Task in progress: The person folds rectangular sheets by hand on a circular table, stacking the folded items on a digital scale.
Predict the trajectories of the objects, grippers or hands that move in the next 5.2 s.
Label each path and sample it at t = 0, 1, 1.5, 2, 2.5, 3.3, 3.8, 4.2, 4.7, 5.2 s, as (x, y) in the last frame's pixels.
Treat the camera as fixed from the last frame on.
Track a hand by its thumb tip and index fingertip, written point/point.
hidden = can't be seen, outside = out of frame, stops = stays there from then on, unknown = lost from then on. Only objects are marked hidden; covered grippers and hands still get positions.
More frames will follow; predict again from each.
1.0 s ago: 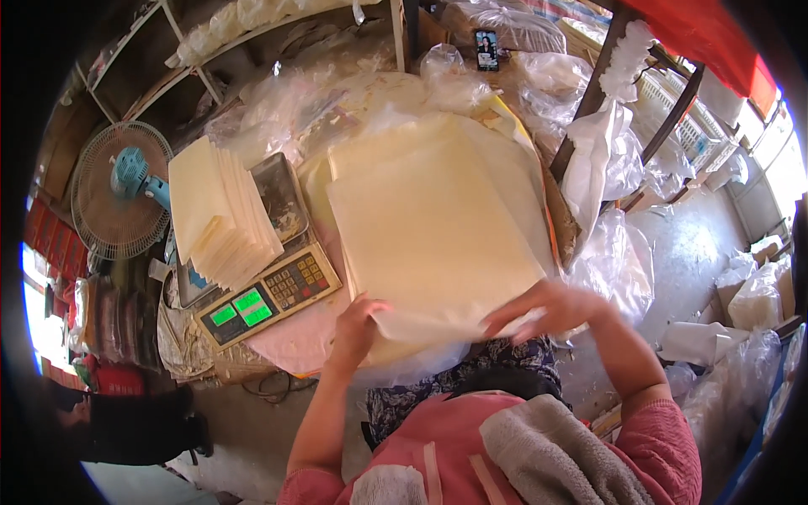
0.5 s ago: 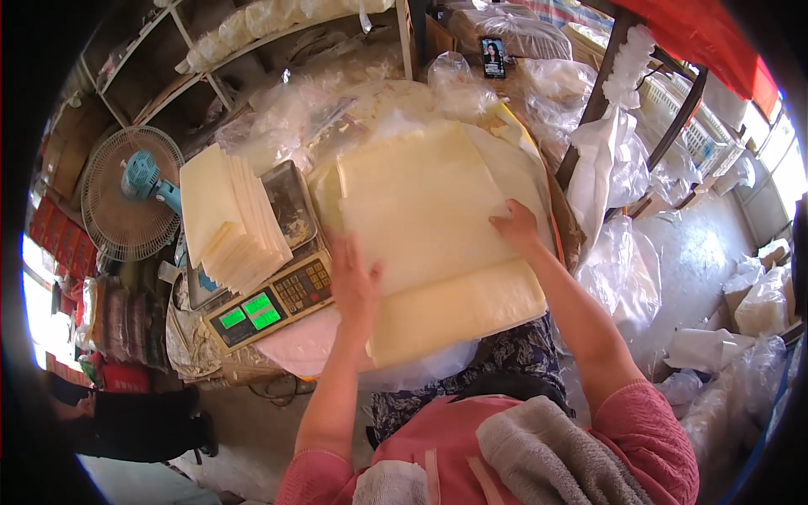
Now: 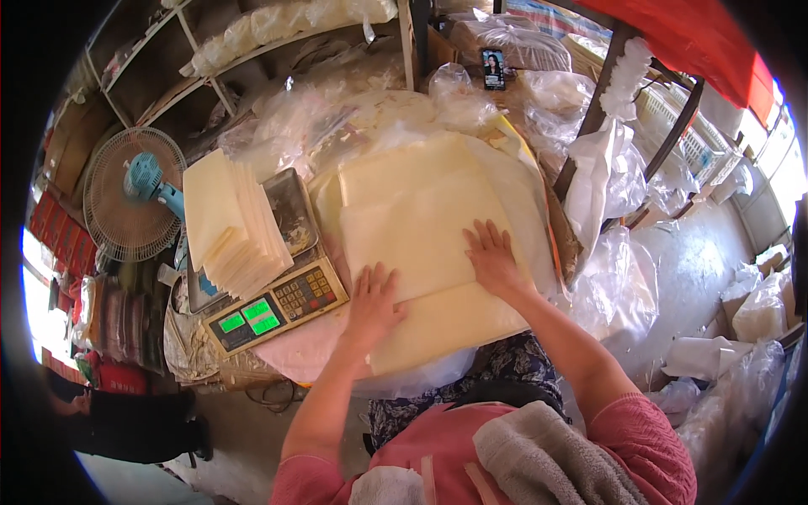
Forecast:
single pale yellow sheet: (427, 227) (423, 255) (433, 277) (433, 256) (397, 268) (205, 200) (207, 199) (213, 224) hidden hidden
stack of folded pale yellow sheets: (235, 225) (235, 225) (235, 225) (235, 225) (235, 225) (235, 225) (234, 226) (246, 248) (295, 239) (424, 258)
left hand: (401, 303)/(387, 273) (407, 300)/(387, 266) (384, 294)/(373, 284) (408, 271)/(390, 248) (400, 301)/(370, 279) (183, 250)/(186, 249) (223, 281)/(245, 282) (247, 310)/(253, 292) (309, 326)/(292, 286) (379, 242)/(386, 240)
right hand: (468, 254)/(469, 230) (481, 271)/(490, 249) (498, 278)/(503, 261) (467, 242)/(475, 214) (435, 303)/(442, 274) (459, 284)/(456, 259) (455, 285)/(452, 259) (453, 286)/(451, 259) (339, 244)/(340, 157) (486, 210)/(468, 221)

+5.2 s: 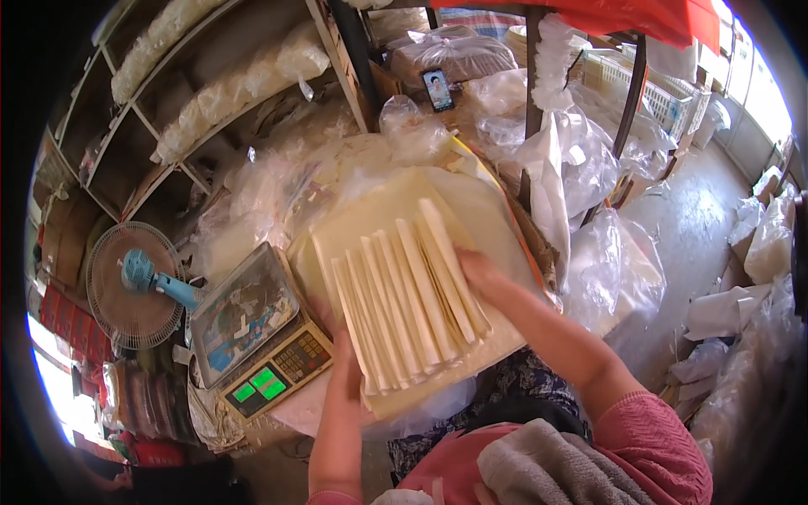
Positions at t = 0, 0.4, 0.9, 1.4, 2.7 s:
stack of folded pale yellow sheets: (404, 300) (377, 254) (366, 268) (405, 275) (369, 272)
left hand: (353, 299)/(363, 293) (333, 281)/(321, 260) (319, 295)/(326, 287) (352, 291)/(362, 279) (334, 303)/(300, 266)
right hand: (450, 242)/(439, 255) (431, 226)/(413, 209) (424, 244)/(413, 249) (429, 255)/(419, 240) (404, 265)/(410, 229)

